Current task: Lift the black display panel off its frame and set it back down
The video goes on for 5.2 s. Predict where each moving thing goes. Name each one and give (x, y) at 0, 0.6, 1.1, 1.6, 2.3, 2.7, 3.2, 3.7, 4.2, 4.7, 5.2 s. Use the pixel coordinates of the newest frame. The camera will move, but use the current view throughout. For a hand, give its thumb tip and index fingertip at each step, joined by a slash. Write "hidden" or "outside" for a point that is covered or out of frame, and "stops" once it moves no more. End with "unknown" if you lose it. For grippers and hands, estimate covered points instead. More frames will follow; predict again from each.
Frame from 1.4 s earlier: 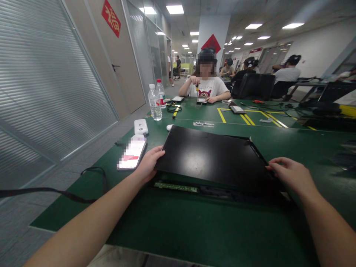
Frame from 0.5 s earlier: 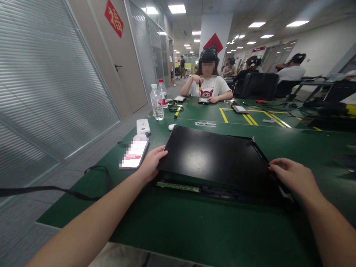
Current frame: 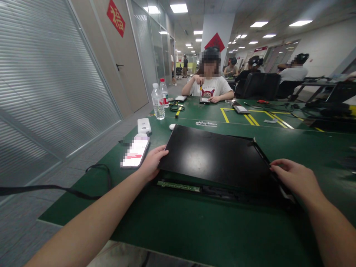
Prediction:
left hand: (171, 153)/(174, 146) (170, 153)/(174, 146) (171, 153)/(175, 146) (170, 153)/(173, 142) (171, 157)/(169, 150) (172, 159)/(169, 152) (172, 160)/(170, 153) stops

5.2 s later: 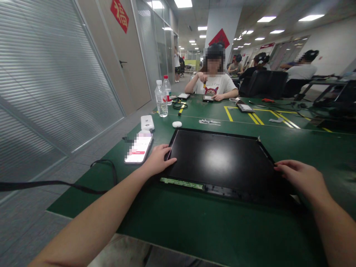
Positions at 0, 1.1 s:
left hand: (176, 159)/(174, 150) (172, 177)/(180, 161)

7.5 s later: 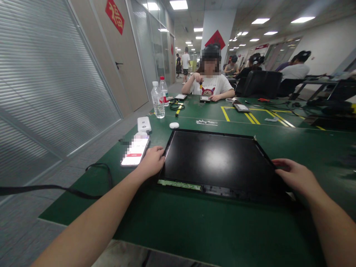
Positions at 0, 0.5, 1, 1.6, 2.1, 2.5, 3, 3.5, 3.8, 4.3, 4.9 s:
black display panel: (216, 158) (219, 155) (218, 154) (218, 155) (218, 155) (218, 154) (219, 151) (222, 147) (235, 150) (275, 149) (320, 147)
black display frame with green circuit board: (216, 191) (223, 188) (222, 188) (223, 188) (219, 190) stops
left hand: (164, 156)/(166, 154) (169, 152)/(172, 144) (169, 152)/(170, 143) (174, 151)/(173, 144) (171, 147)/(176, 143) (174, 154)/(175, 142) (173, 152)/(174, 139) (171, 148)/(172, 134) (168, 146)/(173, 135) (172, 151)/(176, 148) (176, 164)/(178, 157)
right hand: (276, 169)/(271, 163) (280, 170)/(271, 165) (281, 170)/(272, 165) (280, 171)/(270, 164) (280, 170)/(270, 164) (279, 169)/(270, 164) (275, 165)/(271, 156) (283, 158)/(279, 158) (301, 155)/(294, 155) unknown

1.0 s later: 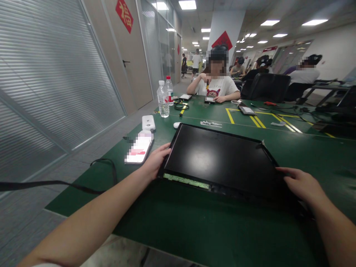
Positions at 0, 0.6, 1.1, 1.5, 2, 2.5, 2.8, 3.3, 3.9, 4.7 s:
black display panel: (222, 156) (223, 157) (222, 157) (222, 157) (223, 153) (228, 150) (241, 154) (282, 154) (331, 155) (309, 158)
left hand: (173, 151)/(174, 143) (178, 151)/(178, 144) (176, 147)/(180, 143) (178, 154)/(179, 142) (178, 152)/(179, 139) (176, 148)/(177, 134) (173, 146)/(178, 135) (176, 151)/(180, 148) (179, 164)/(182, 157) (171, 159)/(180, 155)
right hand: (287, 177)/(277, 171) (286, 177)/(276, 170) (285, 176)/(275, 170) (285, 176)/(275, 170) (281, 171)/(277, 162) (290, 165)/(286, 164) (309, 162)/(303, 162) unknown

